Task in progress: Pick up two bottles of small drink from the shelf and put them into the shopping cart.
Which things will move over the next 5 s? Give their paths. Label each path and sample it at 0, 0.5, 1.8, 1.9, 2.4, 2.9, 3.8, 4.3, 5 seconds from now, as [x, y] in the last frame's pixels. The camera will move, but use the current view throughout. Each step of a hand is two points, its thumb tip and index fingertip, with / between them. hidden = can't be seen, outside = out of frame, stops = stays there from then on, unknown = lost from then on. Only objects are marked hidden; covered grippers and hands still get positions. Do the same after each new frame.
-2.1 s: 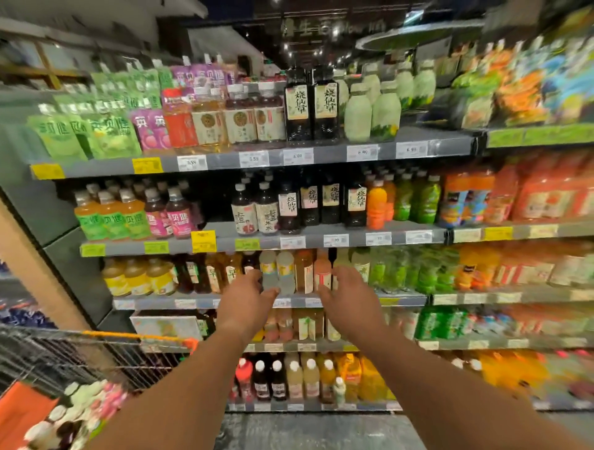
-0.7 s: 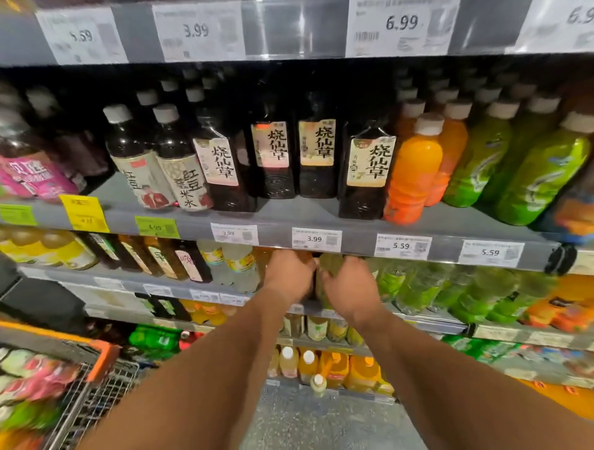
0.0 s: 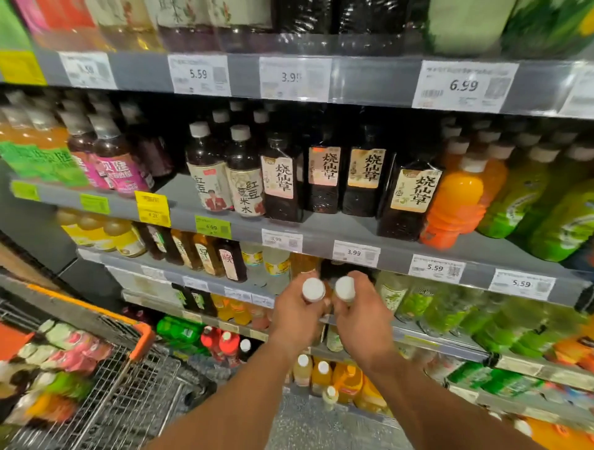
pink drink bottle with white cap: [312, 299] [44, 346] [62, 361] [67, 361] [58, 356] [7, 366] hidden hidden hidden
pale yellow drink bottle with white cap: [343, 299] [97, 329] [79, 343] [83, 341] [67, 338] [16, 347] hidden hidden hidden
left hand: [329, 301]/[323, 278] [67, 322]/[56, 314] [67, 355]/[60, 357] [72, 355]/[66, 355] [62, 348]/[51, 346] [5, 355]/outside [273, 434]/[266, 358] outside unknown
right hand: [338, 300]/[342, 280] [72, 310]/[101, 281] [74, 348]/[81, 337] [80, 345]/[86, 338] [63, 345]/[61, 334] [7, 349]/[25, 329] outside unknown

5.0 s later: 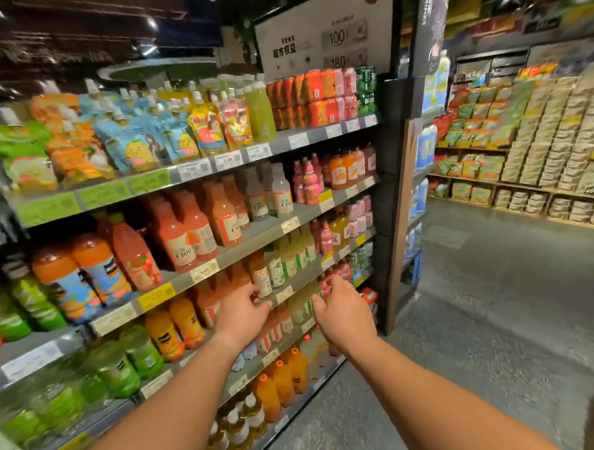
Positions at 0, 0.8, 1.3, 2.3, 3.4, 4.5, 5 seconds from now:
tea bottle with orange cap: [260, 275] [260, 275] [260, 275] [261, 280] [284, 300] outside hidden
tea bottle with green cap: [275, 265] [275, 265] [275, 265] [269, 275] [295, 294] outside hidden
left hand: [270, 298]/[260, 288] [333, 235]/[326, 232] [313, 241]/[302, 242] [258, 263]/[260, 270] [287, 280]/[277, 280] unknown
right hand: [315, 291]/[327, 288] [359, 222]/[363, 221] [332, 229]/[332, 227] [268, 259]/[272, 259] [290, 271]/[289, 267] outside unknown

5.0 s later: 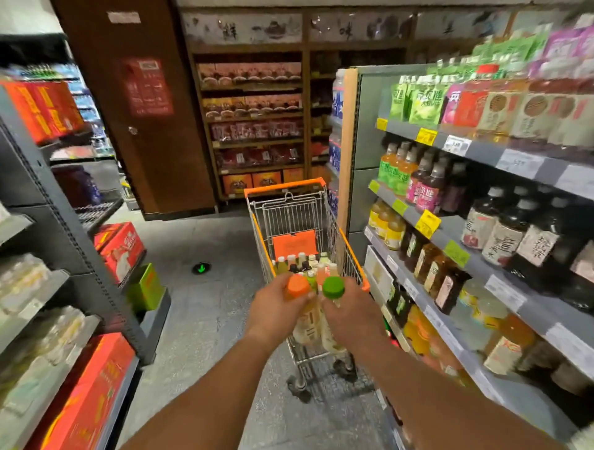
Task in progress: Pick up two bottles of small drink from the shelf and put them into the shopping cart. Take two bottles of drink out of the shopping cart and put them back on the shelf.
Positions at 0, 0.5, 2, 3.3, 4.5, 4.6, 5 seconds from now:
pink drink bottle with white cap: hidden hidden [320, 269] hidden [315, 190] [318, 191] [315, 253]
pale yellow drink bottle with white cap: hidden hidden [329, 268] [332, 269] [321, 197] [322, 201] [314, 274]
tea bottle with orange cap: [303, 311] [294, 241] [299, 275] [301, 273] hidden hidden hidden
tea bottle with green cap: [332, 315] [310, 246] [309, 269] hidden hidden hidden hidden
left hand: [315, 293]/[308, 282] [302, 238]/[296, 232] [303, 280]/[298, 275] [324, 265]/[327, 264] [331, 179]/[339, 174] [335, 178]/[344, 173] [347, 240]/[358, 233]
right hand: [319, 294]/[334, 283] [304, 239]/[316, 236] [306, 277]/[313, 271] [335, 267]/[334, 267] [332, 179]/[349, 175] [337, 180]/[356, 177] [346, 246]/[375, 249]

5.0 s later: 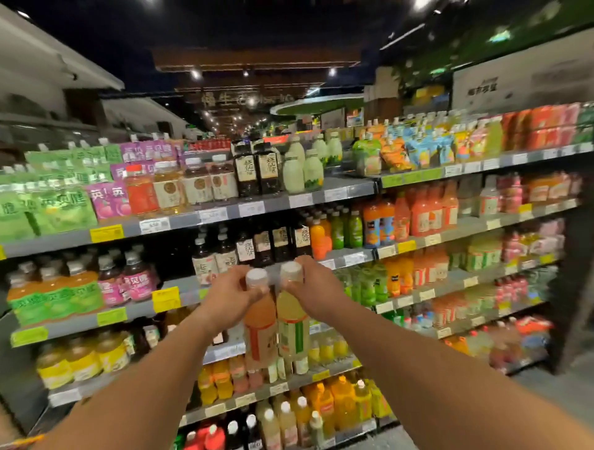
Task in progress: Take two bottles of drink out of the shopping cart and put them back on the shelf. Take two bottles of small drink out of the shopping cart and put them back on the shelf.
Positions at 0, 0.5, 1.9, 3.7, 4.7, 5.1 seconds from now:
pink drink bottle with white cap: [261, 320] [486, 330] [514, 243] [475, 239] [500, 238] hidden
pale yellow drink bottle with white cap: [292, 315] [521, 330] [532, 239] [480, 239] [511, 235] hidden
left hand: [267, 287]/[262, 280] [479, 302]/[472, 295] [505, 245]/[497, 238] [457, 245]/[456, 252] [457, 282]/[438, 287] [440, 368]/[427, 384]
right hand: [282, 281]/[292, 267] [493, 293]/[499, 275] [514, 238]/[516, 231] [471, 243]/[472, 249] [469, 271]/[461, 269] [443, 343]/[430, 343]

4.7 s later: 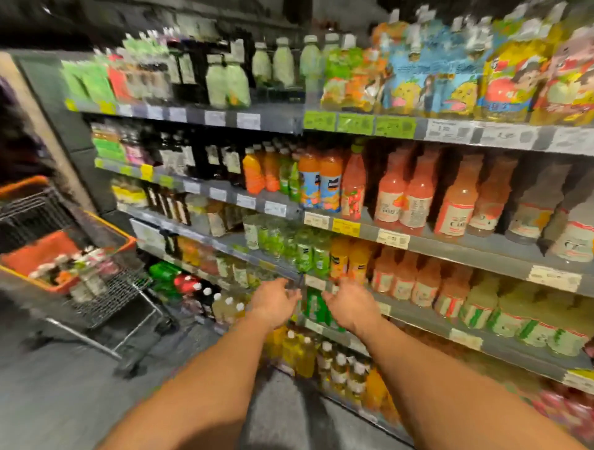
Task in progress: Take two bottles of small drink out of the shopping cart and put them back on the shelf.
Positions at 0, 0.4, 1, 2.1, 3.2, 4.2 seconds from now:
tea bottle with orange cap: hidden [78, 283] [78, 283] [78, 283] [75, 271] [85, 184]
tea bottle with green cap: hidden [95, 276] [95, 276] [95, 276] [94, 268] [107, 186]
left hand: [301, 291]/[286, 282] [122, 312]/[114, 314] [49, 266]/[36, 271] [56, 250]/[49, 255] [76, 263]/[71, 264] [88, 177]/[88, 179]
right hand: [324, 290]/[336, 286] [151, 303]/[166, 300] [76, 253]/[92, 255] [68, 246]/[78, 244] [82, 262]/[87, 259] [92, 176]/[109, 175]

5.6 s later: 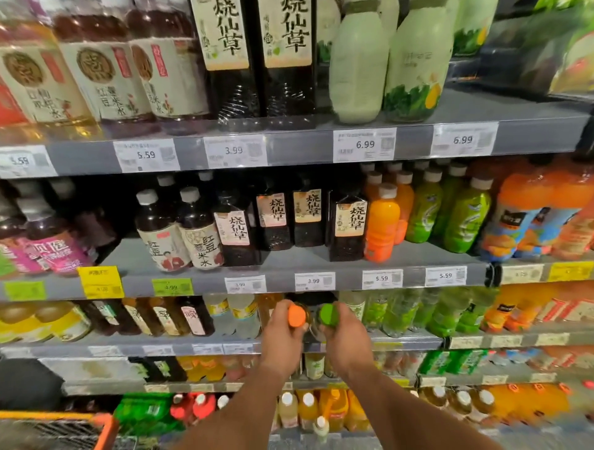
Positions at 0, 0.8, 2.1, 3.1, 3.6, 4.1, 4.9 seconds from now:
tea bottle with orange cap: [296, 323] [301, 309] [280, 330] hidden hidden hidden hidden
tea bottle with green cap: [326, 321] [325, 309] [305, 327] hidden hidden hidden hidden
left hand: [304, 326]/[299, 308] [301, 298]/[298, 301] [257, 370]/[241, 354] outside outside outside outside
right hand: [324, 327]/[328, 312] [320, 301]/[329, 297] [311, 349]/[320, 325] outside outside outside outside

